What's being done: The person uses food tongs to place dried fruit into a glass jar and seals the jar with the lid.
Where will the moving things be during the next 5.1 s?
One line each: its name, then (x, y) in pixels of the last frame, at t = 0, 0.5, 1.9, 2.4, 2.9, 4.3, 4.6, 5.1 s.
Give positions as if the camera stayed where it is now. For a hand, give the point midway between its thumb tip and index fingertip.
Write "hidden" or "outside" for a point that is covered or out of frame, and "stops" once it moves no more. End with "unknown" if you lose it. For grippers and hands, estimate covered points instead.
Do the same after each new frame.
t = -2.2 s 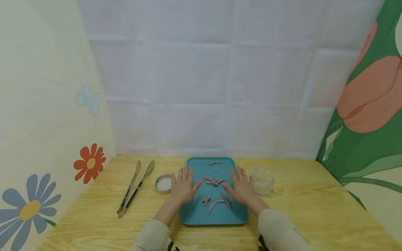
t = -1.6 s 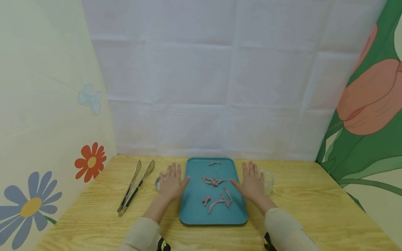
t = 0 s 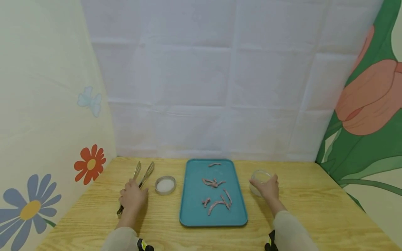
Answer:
metal food tongs: (136, 185) (137, 185) (142, 175) (157, 172) (169, 177) (180, 203) stops
left hand: (131, 185) (128, 191) (133, 178) (149, 175) (157, 182) (168, 208) (168, 210) (169, 212)

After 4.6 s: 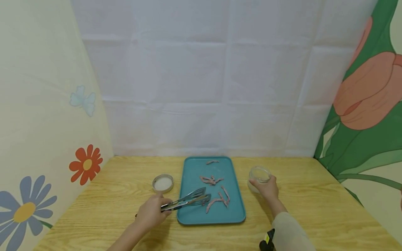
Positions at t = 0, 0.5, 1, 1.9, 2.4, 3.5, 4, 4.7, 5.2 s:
metal food tongs: (177, 204) (177, 205) (177, 207) (179, 191) (188, 182) (227, 171) (235, 176) (238, 181) (237, 180)
short pink dried fruit strip: (204, 199) (204, 199) (205, 199) (207, 178) (215, 166) (249, 157) (256, 162) (257, 168) hidden
left hand: (166, 209) (166, 211) (166, 211) (170, 196) (181, 185) (218, 175) (226, 178) (228, 183) (228, 183)

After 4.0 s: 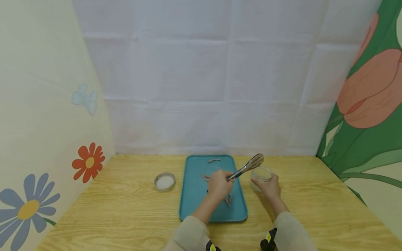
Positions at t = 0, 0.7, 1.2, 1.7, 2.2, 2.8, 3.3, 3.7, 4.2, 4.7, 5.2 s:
metal food tongs: (237, 174) (239, 180) (239, 179) (233, 175) (220, 170) (198, 173) (190, 181) (187, 192) (189, 203) (187, 208) (186, 209)
left hand: (228, 177) (230, 182) (229, 182) (223, 178) (210, 174) (187, 177) (178, 186) (175, 197) (178, 209) (178, 215) (177, 215)

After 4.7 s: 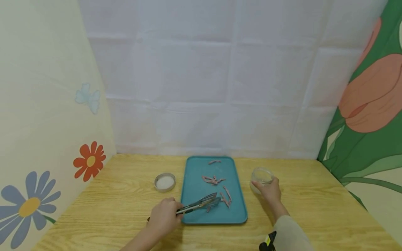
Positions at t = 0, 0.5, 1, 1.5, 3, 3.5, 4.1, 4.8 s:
metal food tongs: (187, 208) (186, 210) (186, 209) (187, 204) (220, 168) (235, 174) (241, 180) (242, 184)
long curved pink dried fruit strip: (214, 202) (215, 201) (215, 200) (215, 192) (243, 147) (260, 152) (263, 159) (263, 164)
left hand: (177, 216) (177, 216) (177, 216) (177, 210) (211, 173) (227, 178) (233, 184) (234, 188)

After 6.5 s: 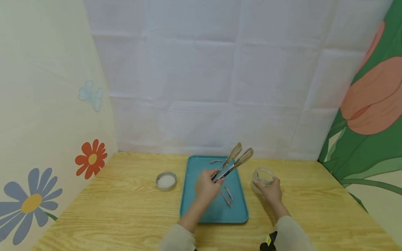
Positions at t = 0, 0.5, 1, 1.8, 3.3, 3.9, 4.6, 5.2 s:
metal food tongs: (225, 172) (209, 170) (198, 174) (194, 187) (191, 189) (192, 180) (209, 163) (224, 161)
pink dried fruit strip: (211, 181) (211, 181) (211, 181) (211, 181) (211, 178) (212, 164) (226, 145) (241, 140)
left hand: (215, 176) (200, 174) (188, 178) (183, 189) (181, 193) (183, 183) (200, 167) (217, 165)

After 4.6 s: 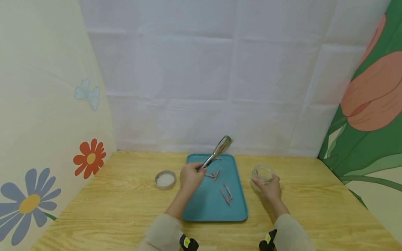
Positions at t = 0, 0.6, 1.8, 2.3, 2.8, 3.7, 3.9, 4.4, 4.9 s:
metal food tongs: (209, 162) (223, 159) (245, 179) (245, 181) (242, 180) (228, 166) (219, 162) (192, 168) (186, 177)
pink dried fruit strip: (225, 143) (240, 138) (263, 159) (262, 163) hidden hidden hidden hidden hidden
left hand: (200, 166) (216, 164) (238, 183) (237, 185) (234, 184) (220, 172) (211, 168) (184, 172) (176, 182)

